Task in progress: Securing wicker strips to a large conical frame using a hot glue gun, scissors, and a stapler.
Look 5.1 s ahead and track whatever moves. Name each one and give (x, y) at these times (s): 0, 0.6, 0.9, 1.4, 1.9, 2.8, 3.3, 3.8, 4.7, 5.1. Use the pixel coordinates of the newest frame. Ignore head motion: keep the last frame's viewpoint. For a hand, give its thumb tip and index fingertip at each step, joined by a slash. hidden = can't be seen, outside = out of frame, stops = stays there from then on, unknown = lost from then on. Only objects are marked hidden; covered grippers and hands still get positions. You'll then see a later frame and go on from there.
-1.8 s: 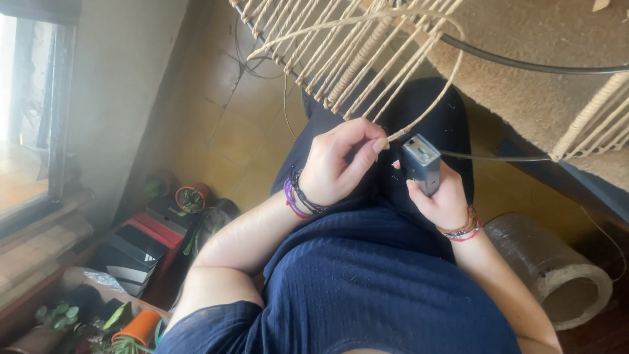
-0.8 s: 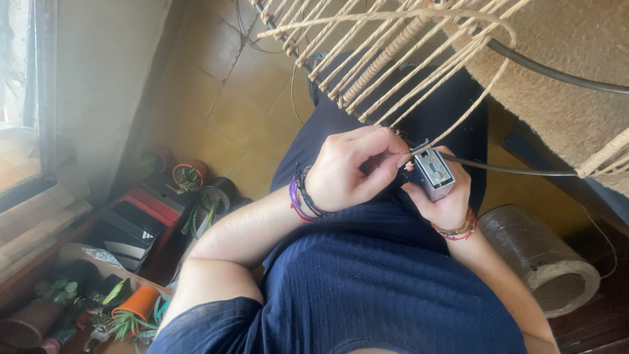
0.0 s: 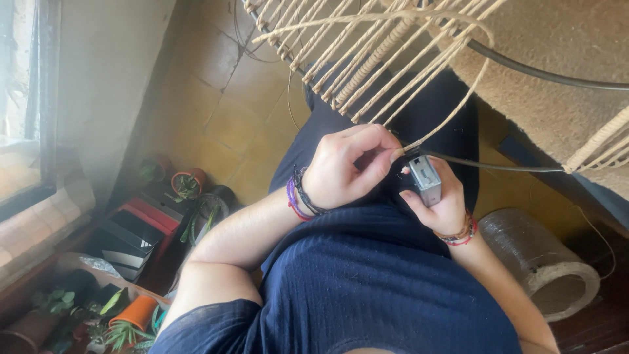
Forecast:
grey metal plier stapler: (424, 178) (396, 186) (409, 193) (409, 193) (409, 193) (409, 193) (409, 193) (431, 192) outside outside
yellow and black pliers: hidden outside outside outside (454, 170) (443, 176) (439, 184) (582, 208) outside outside
loose tan wicker strand: (489, 54) (471, 73) (465, 69) (473, 74) (495, 61) (503, 72) (510, 35) (543, 4) stops
left hand: (394, 147)/(397, 155) (430, 141)/(433, 141) (435, 136)/(437, 140) (439, 143)/(441, 143) (451, 155)/(441, 153) (440, 154)/(438, 157) (449, 134)/(441, 124) (412, 210)/(458, 166) outside outside
right hand: (401, 190)/(413, 167) (410, 200)/(427, 167) outside outside (439, 190)/(434, 165) (436, 195)/(428, 164) (440, 199)/(437, 167) (528, 207)/(540, 185) outside outside

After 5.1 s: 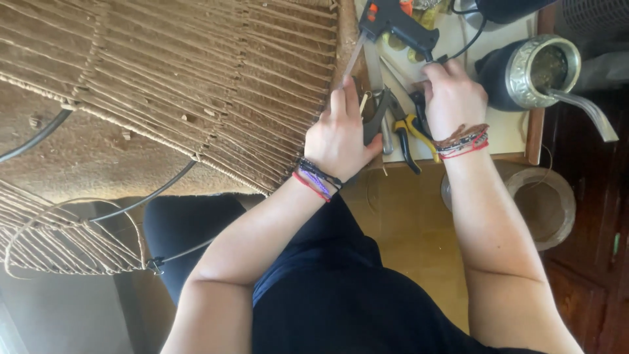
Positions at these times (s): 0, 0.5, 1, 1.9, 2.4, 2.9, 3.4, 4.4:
grey metal plier stapler: (374, 113) (389, 112) (365, 113) stops
black hot glue gun with orange nozzle: (396, 24) (396, 24) (396, 24) (403, 14) outside hidden hidden (308, 109)
small brown paper piece: hidden hidden (379, 145) (306, 111) hidden hidden hidden hidden
left hand: (377, 132)/(343, 75) (378, 138)/(379, 83) (382, 135)/(369, 156) (299, 87)/(295, 123) unknown
right hand: (429, 85)/(425, 75) (433, 74)/(437, 75) (390, 138)/(385, 125) (421, 55)/(429, 21) outside unknown

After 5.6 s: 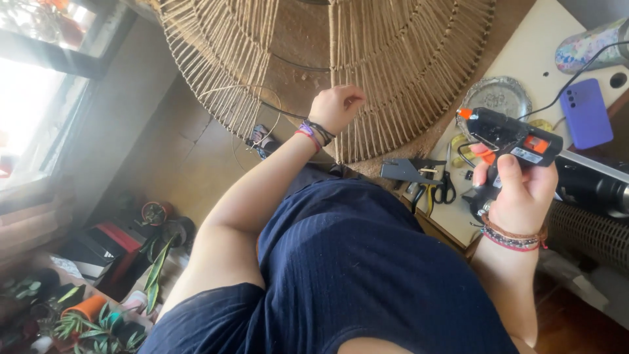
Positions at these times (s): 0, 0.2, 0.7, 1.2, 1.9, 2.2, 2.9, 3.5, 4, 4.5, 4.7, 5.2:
black hot glue gun with orange nozzle: (511, 138) (509, 126) (490, 116) (461, 120) (374, 119) (381, 139) (389, 144) (399, 140) (418, 135) (472, 116) (462, 125) (381, 180)
small brown paper piece: hidden hidden hidden hidden (335, 111) (341, 127) (350, 130) (356, 137) (364, 142) (354, 141) (327, 134) (259, 148)
left hand: (358, 102)/(361, 101) (345, 117)/(336, 123) (322, 88)/(321, 94) (330, 100)/(328, 101) (325, 112)/(329, 112) (335, 128)/(332, 130) (341, 131)/(339, 134) (349, 137)/(343, 142) (359, 142)/(352, 146) (349, 139)/(352, 144) (324, 135)/(329, 135) (253, 146)/(257, 144)
right hand: (505, 156)/(506, 137) (497, 155)/(500, 134) (490, 157)/(493, 136) (464, 170)/(469, 152) (419, 156)/(428, 124) (421, 166)/(437, 141) (423, 169)/(437, 148) (427, 165)/(442, 145) (432, 160)/(445, 127) (467, 133)/(491, 122) (462, 146)/(485, 134) (315, 177)/(313, 173)

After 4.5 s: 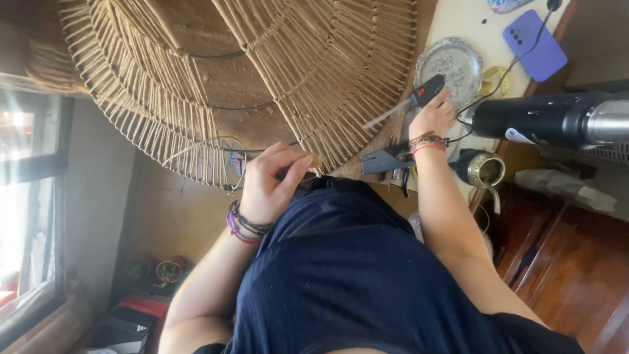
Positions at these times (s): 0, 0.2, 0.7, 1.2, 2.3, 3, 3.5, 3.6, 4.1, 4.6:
black hot glue gun with orange nozzle: (427, 92) (422, 101) (353, 189) hidden hidden hidden hidden hidden hidden hidden
loose tan wicker strand: (240, 144) (240, 144) (240, 144) (244, 175) (243, 198) (242, 201) (240, 200) (240, 202) (236, 205) (229, 212)
small brown paper piece: (314, 160) (288, 161) (231, 190) (218, 215) (248, 211) (250, 210) (250, 209) (252, 212) (249, 213) (243, 237)
left hand: (309, 161)/(315, 163) (285, 163)/(290, 161) (225, 190)/(228, 186) (214, 215)/(218, 212) (240, 210)/(246, 209) (245, 211)/(249, 207) (245, 210)/(251, 206) (248, 217)/(250, 208) (247, 219)/(247, 213) (249, 253)/(246, 230)
right hand: (431, 104)/(450, 87) (431, 117)/(449, 99) (298, 193)/(295, 189) (263, 176)/(261, 177) (260, 196)/(263, 202) (260, 195)/(263, 200) (257, 197)/(260, 200) (257, 197)/(260, 200) (256, 203)/(259, 206) (255, 223)/(257, 224)

